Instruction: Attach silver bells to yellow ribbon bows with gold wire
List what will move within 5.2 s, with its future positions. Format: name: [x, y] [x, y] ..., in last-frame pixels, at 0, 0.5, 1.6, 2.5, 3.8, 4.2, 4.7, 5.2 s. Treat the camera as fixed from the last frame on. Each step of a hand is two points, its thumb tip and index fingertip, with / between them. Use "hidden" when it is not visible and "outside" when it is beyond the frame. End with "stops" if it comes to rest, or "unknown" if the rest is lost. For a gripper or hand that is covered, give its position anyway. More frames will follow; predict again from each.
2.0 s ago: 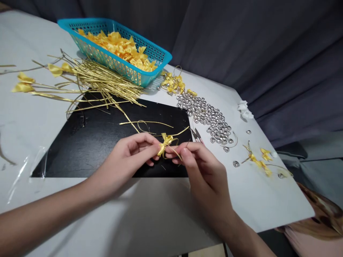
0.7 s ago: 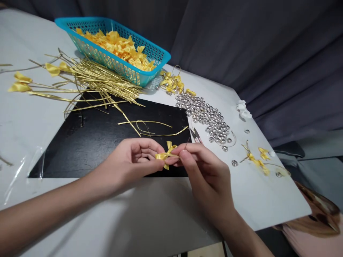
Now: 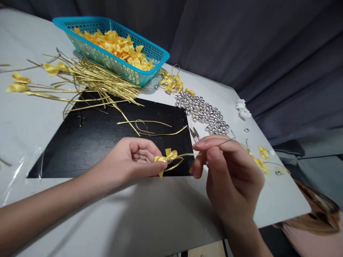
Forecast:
yellow ribbon bow with gold wire and silver bell: [167, 159] [165, 166] [165, 158] [165, 155] [165, 154] [166, 153] [167, 153] [166, 150]
left hand: [170, 165]/[161, 166] [164, 171]/[162, 172] [165, 159]/[165, 162] [165, 156]/[164, 160] [165, 155]/[164, 157] [165, 155]/[164, 158] [169, 156]/[162, 161] [167, 152]/[164, 156]
right hand: [212, 146]/[198, 152] [185, 156]/[171, 162] [175, 173]/[169, 178] [175, 168]/[172, 174] [169, 166]/[170, 175] [171, 159]/[170, 170] [171, 160]/[172, 170] [176, 161]/[173, 167]

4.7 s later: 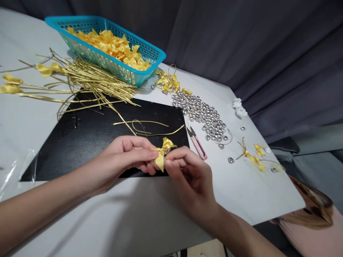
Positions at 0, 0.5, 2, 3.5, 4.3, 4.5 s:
right hand: [166, 160]/[168, 169] [172, 160]/[169, 167] [167, 162]/[162, 167] [169, 164]/[157, 163] [170, 164]/[158, 166] [170, 164]/[159, 166]

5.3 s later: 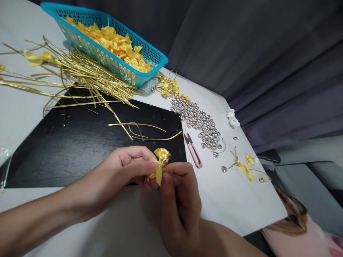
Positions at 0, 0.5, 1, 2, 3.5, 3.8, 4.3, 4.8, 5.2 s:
left hand: [162, 164]/[157, 175] [162, 163]/[156, 172] [163, 164]/[156, 173] [157, 161]/[152, 169] [160, 165]/[156, 172] [163, 171]/[155, 178] [161, 172]/[155, 176] [161, 170]/[153, 175] [162, 171]/[155, 173]
right hand: [169, 177]/[158, 177] [168, 178]/[159, 181] [169, 177]/[159, 182] [167, 169]/[161, 175] [171, 161]/[168, 158] [166, 154]/[161, 162] [157, 151]/[156, 159] [172, 132]/[170, 142] [192, 117]/[190, 131]

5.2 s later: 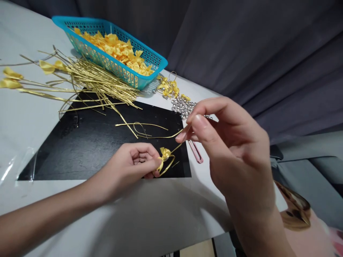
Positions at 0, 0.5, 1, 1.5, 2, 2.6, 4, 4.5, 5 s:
yellow ribbon bow with gold wire and silver bell: [165, 157] [165, 157] [165, 157] [164, 154] [166, 151] [165, 152] [162, 154] [163, 152] [160, 152]
left hand: [166, 164]/[161, 167] [164, 165]/[159, 168] [163, 164]/[160, 167] [165, 155]/[158, 164] [170, 155]/[163, 162] [167, 155]/[165, 164] stops
right hand: [191, 115]/[190, 127] [201, 115]/[201, 121] [191, 125]/[196, 130] [199, 127]/[197, 135] [183, 143]/[182, 141] [166, 161]/[165, 162] [167, 151]/[170, 160] [165, 158]/[162, 162] [166, 154]/[167, 160]

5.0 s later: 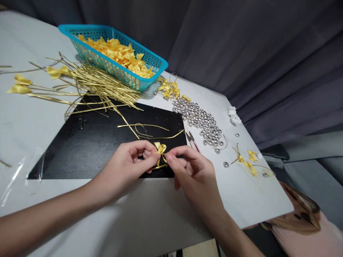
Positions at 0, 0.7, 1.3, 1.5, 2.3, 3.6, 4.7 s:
yellow ribbon bow with gold wire and silver bell: [160, 151] [156, 138] [157, 141] [157, 140] [156, 136] [157, 135] [159, 138]
left hand: [165, 155]/[158, 162] [158, 140]/[157, 145] [161, 144]/[157, 150] [160, 141]/[157, 149] [157, 134]/[150, 138] [155, 133]/[151, 129] [160, 138]/[157, 139]
right hand: [166, 153]/[168, 159] [162, 149]/[163, 153] [160, 151]/[160, 157] [167, 149]/[165, 154] [144, 145]/[154, 150] [168, 132]/[163, 133] [149, 143]/[147, 145]

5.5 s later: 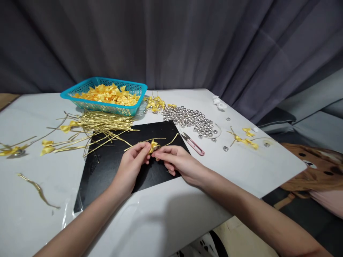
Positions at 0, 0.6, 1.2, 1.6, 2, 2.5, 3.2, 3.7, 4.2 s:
yellow ribbon bow with gold wire and silver bell: [153, 147] [156, 151] [155, 149] [157, 152] [158, 152] [156, 152] [157, 153] [152, 153] [157, 154]
left hand: [156, 145]/[154, 151] [160, 147]/[158, 152] [159, 146]/[156, 151] [158, 147]/[155, 150] [160, 149]/[158, 152] [158, 149]/[158, 155] [160, 150]/[158, 152] [157, 149]/[157, 152] [160, 154]/[158, 157]
right hand: [153, 153]/[155, 159] [159, 150]/[159, 154] [157, 148]/[158, 150] [156, 151]/[158, 152] [158, 152]/[159, 155] [156, 154]/[158, 153] [157, 153]/[159, 157] [157, 151]/[155, 154] [156, 149]/[160, 151]

